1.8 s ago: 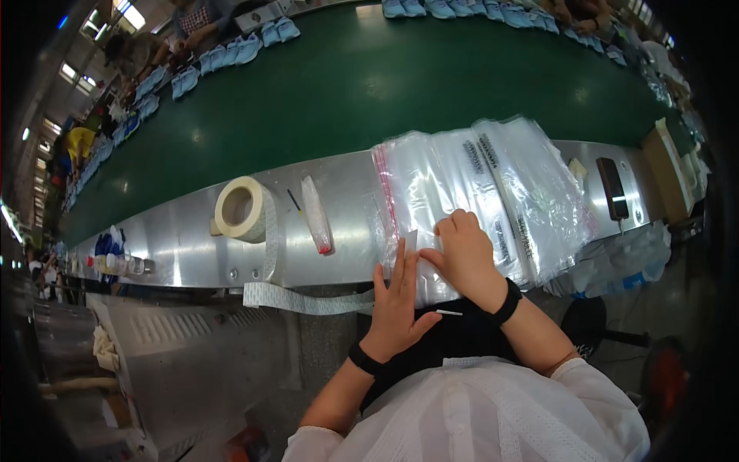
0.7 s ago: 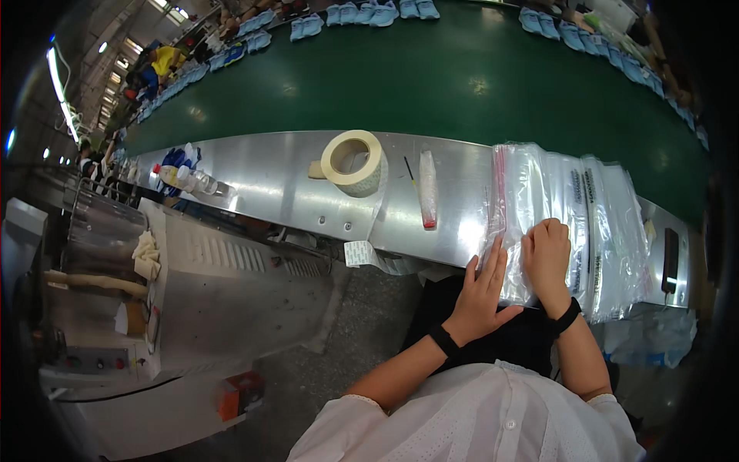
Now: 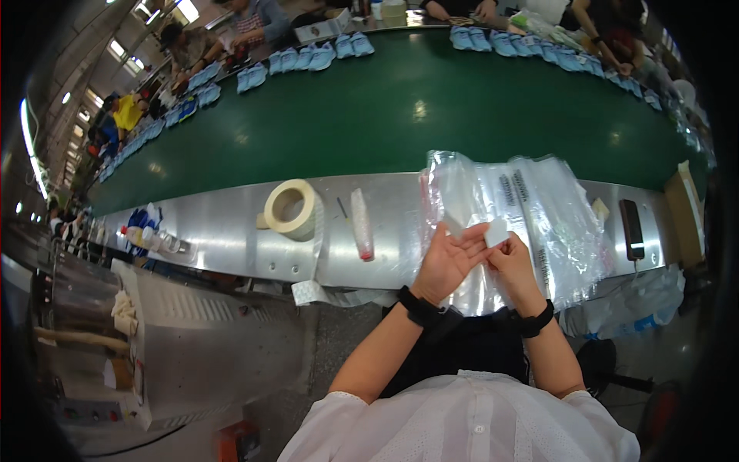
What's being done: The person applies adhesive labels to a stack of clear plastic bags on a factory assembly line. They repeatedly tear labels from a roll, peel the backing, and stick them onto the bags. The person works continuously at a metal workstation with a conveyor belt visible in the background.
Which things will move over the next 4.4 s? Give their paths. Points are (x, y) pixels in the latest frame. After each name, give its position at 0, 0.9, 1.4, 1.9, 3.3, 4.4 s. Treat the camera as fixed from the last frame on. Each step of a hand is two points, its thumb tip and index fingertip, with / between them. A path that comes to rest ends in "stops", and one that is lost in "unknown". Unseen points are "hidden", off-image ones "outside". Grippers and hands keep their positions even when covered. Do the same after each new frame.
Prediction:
clear plastic bag: (476, 231) (474, 237) (559, 231) (560, 228) (560, 228) hidden
clear plastic bag: hidden hidden (478, 239) (472, 235) (473, 228) (552, 216)
small white label: (453, 225) (427, 256) (426, 254) hidden (467, 245) hidden
left hand: (440, 224)/(484, 227) (418, 247)/(462, 270) (421, 268)/(419, 249) (447, 316)/(428, 269) (465, 232)/(474, 233) (396, 300)/(415, 291)
right hand: (488, 250)/(493, 249) (477, 291)/(479, 269) (613, 271)/(618, 265) (449, 266)/(462, 247) (507, 243)/(504, 243) (608, 262)/(605, 259)

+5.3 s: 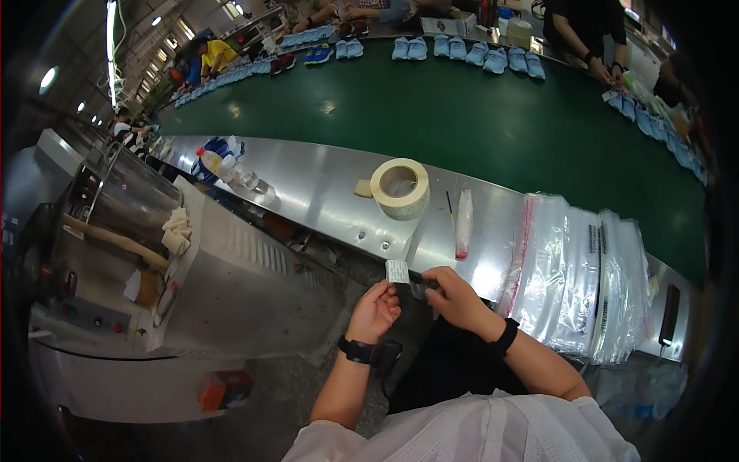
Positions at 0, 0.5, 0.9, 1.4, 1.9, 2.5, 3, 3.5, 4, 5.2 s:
clear plastic bag: (554, 275) (554, 275) (554, 275) (554, 275) (558, 264) (554, 265) (558, 258) (562, 268) (564, 272) (623, 287)
small white label: hidden (381, 280) (395, 294) (500, 314) (516, 277) (512, 278) (578, 264) (554, 272) (562, 279) hidden
left hand: (382, 281)/(388, 285) (370, 285)/(375, 288) (382, 306)/(385, 298) (467, 313)/(468, 288) (521, 320)/(521, 283) (515, 328)/(517, 287) (572, 266)/(583, 268) (563, 266)/(559, 255) (473, 294)/(494, 299) (389, 303)/(406, 301)
right hand: (427, 296)/(425, 276) (418, 279)/(417, 265) (428, 274)/(432, 270) (514, 315)/(514, 319) (529, 286)/(548, 278) (537, 282)/(547, 278) (546, 283)/(545, 282) (584, 284)/(581, 279) (556, 305)/(557, 291) (457, 357)/(462, 323)

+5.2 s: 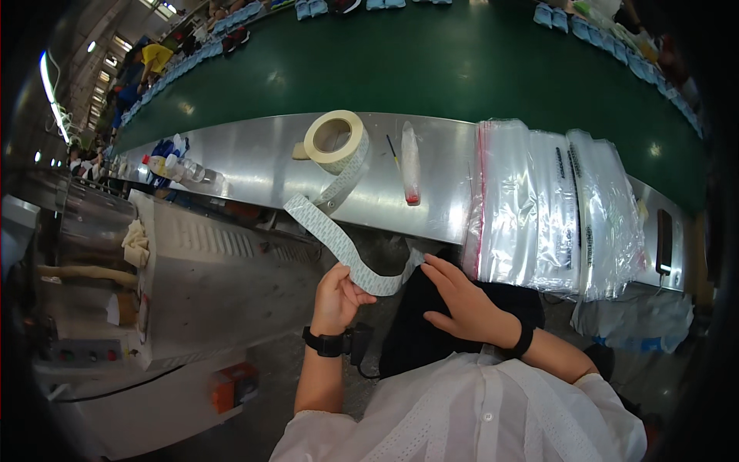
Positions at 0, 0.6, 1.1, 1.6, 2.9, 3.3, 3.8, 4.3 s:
roll of labels with trailing strip: (336, 142) (340, 142) (349, 140) (352, 136) (350, 137) (354, 135) (350, 137) (347, 137)
small white label: hidden hidden hidden hidden (441, 309) (465, 339) (441, 318) (503, 288)
small white label: hidden hidden hidden hidden hidden (455, 301) (452, 283) (488, 214)
left hand: (344, 267)/(362, 261) (341, 237)/(360, 234) (443, 300)/(440, 294) (457, 301)/(457, 289) (431, 298)/(445, 280) (449, 331)/(461, 309) (430, 312)/(441, 284) (492, 286)/(482, 235)
right hand: (429, 313)/(426, 275) (418, 312)/(409, 296) (457, 303)/(458, 295) (459, 302)/(461, 297) (471, 294)/(466, 290) (464, 296)/(464, 296) (464, 290)/(469, 295) (503, 238)/(519, 230)

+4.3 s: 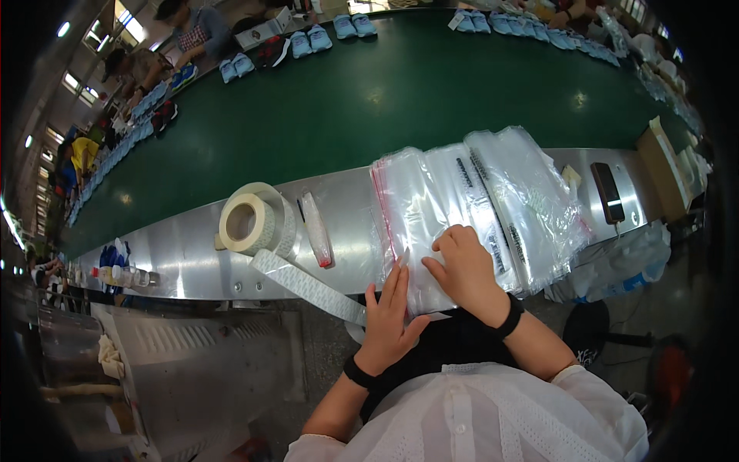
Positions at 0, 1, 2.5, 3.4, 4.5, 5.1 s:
clear plastic bag: (436, 225) (438, 224) (443, 224) (464, 214) (525, 206) (525, 206)
clear plastic bag: hidden hidden hidden (428, 242) (433, 222) (432, 220)
small white label: (438, 316) (428, 315) (407, 226) (396, 278) hidden hidden
left hand: (426, 318)/(402, 274) (425, 316)/(390, 272) (395, 222)/(438, 227) (378, 274)/(400, 259) unknown
right hand: (424, 269)/(439, 256) (431, 250)/(438, 243) (446, 284)/(454, 253) (517, 217)/(511, 216) (428, 249)/(435, 247) (417, 254)/(425, 247)

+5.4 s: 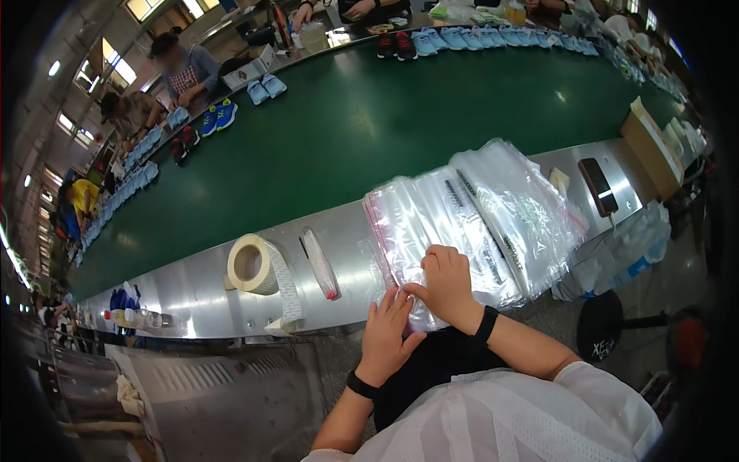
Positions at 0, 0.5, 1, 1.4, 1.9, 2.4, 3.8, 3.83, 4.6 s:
clear plastic bag: (432, 245) (428, 250) (438, 248) (434, 246) (521, 188) (524, 215) stops
small white label: hidden hidden hidden hidden hidden hidden (398, 353) (397, 351) (362, 362)
left hand: (429, 334)/(411, 301) (403, 270)/(419, 263) (445, 238)/(452, 234) (400, 249)/(428, 251) (318, 355)/(323, 353) (345, 348)/(343, 342) (394, 365)/(397, 358) (390, 364)/(395, 357) (346, 365)/(363, 359)
right hand: (423, 272)/(429, 267) (445, 263)/(443, 266) (480, 250)/(475, 252) (454, 321)/(451, 277) (571, 221)/(565, 224) (555, 275)/(550, 281) (403, 363)/(414, 356) (403, 362)/(415, 355) (422, 341)/(419, 338)

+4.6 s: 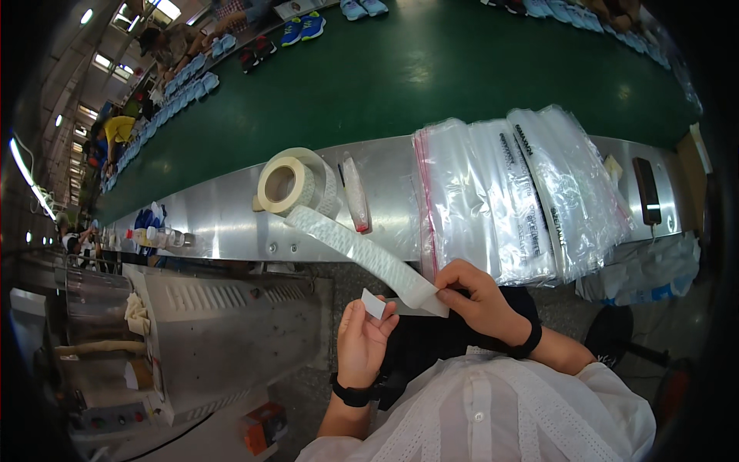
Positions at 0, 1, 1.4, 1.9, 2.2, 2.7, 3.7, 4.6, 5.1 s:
clear plastic bag: (482, 202) (482, 202) (482, 202) (482, 202) (476, 200) (480, 199) (488, 192) (591, 169) (599, 181)
small white label: (373, 304) (409, 340) (432, 342) (408, 313) (462, 293) hidden hidden (452, 242) (453, 246)
small white label: hidden hidden (417, 294) (405, 261) (434, 230) (432, 227) (486, 186) hidden hidden
left hand: (356, 304)/(375, 301) (398, 336)/(401, 312) (414, 336)/(421, 309) (393, 305)/(394, 269) (455, 289)/(434, 239) (455, 284)/(430, 238) (466, 180)/(491, 196) (434, 227)/(454, 222) (441, 236)/(455, 230)
right hand: (439, 295)/(437, 290) (435, 293)/(435, 292) (424, 299)/(431, 300) (467, 282)/(476, 277) (456, 232)/(469, 211) (471, 218)/(477, 215) (506, 224)/(506, 218) (626, 224)/(624, 221) (550, 220)/(549, 197)

